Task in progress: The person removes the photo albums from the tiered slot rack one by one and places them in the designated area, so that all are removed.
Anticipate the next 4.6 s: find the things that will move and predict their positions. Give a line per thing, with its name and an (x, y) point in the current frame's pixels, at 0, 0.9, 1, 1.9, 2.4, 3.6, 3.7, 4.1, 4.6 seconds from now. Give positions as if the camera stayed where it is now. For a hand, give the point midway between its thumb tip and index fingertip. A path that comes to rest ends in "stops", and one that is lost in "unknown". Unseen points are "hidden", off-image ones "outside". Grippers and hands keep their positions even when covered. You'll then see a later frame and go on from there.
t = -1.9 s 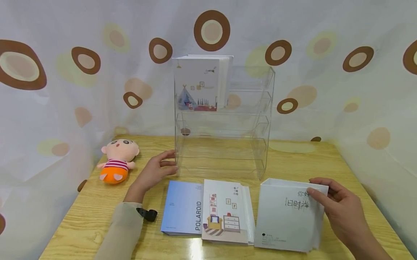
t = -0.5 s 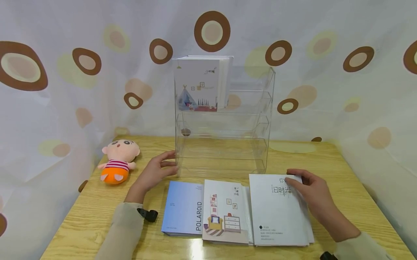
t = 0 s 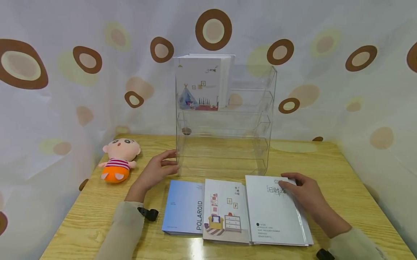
right hand: (282, 177) (280, 179) (281, 178) (283, 176) (285, 176) (283, 147) (281, 142) (267, 126) (249, 103)

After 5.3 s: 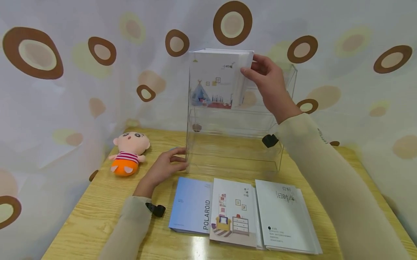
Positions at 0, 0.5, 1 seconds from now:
right hand: (248, 65) (238, 57) (236, 55)

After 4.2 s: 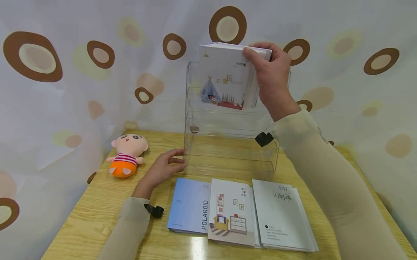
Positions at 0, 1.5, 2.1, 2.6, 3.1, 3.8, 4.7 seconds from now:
white photo album with blue tent illustration: (231, 77) (265, 122) (290, 150) (307, 172) (332, 189) (362, 220) (360, 229)
right hand: (251, 51) (286, 101) (310, 130) (330, 151) (353, 166) (382, 192) (377, 197)

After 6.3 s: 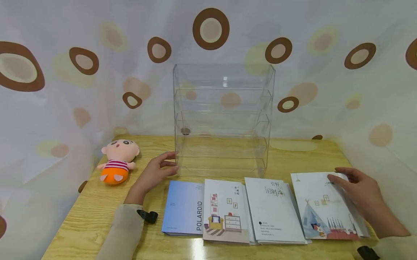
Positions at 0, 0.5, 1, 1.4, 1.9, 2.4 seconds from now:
right hand: (334, 170) (328, 172) (325, 175) stops

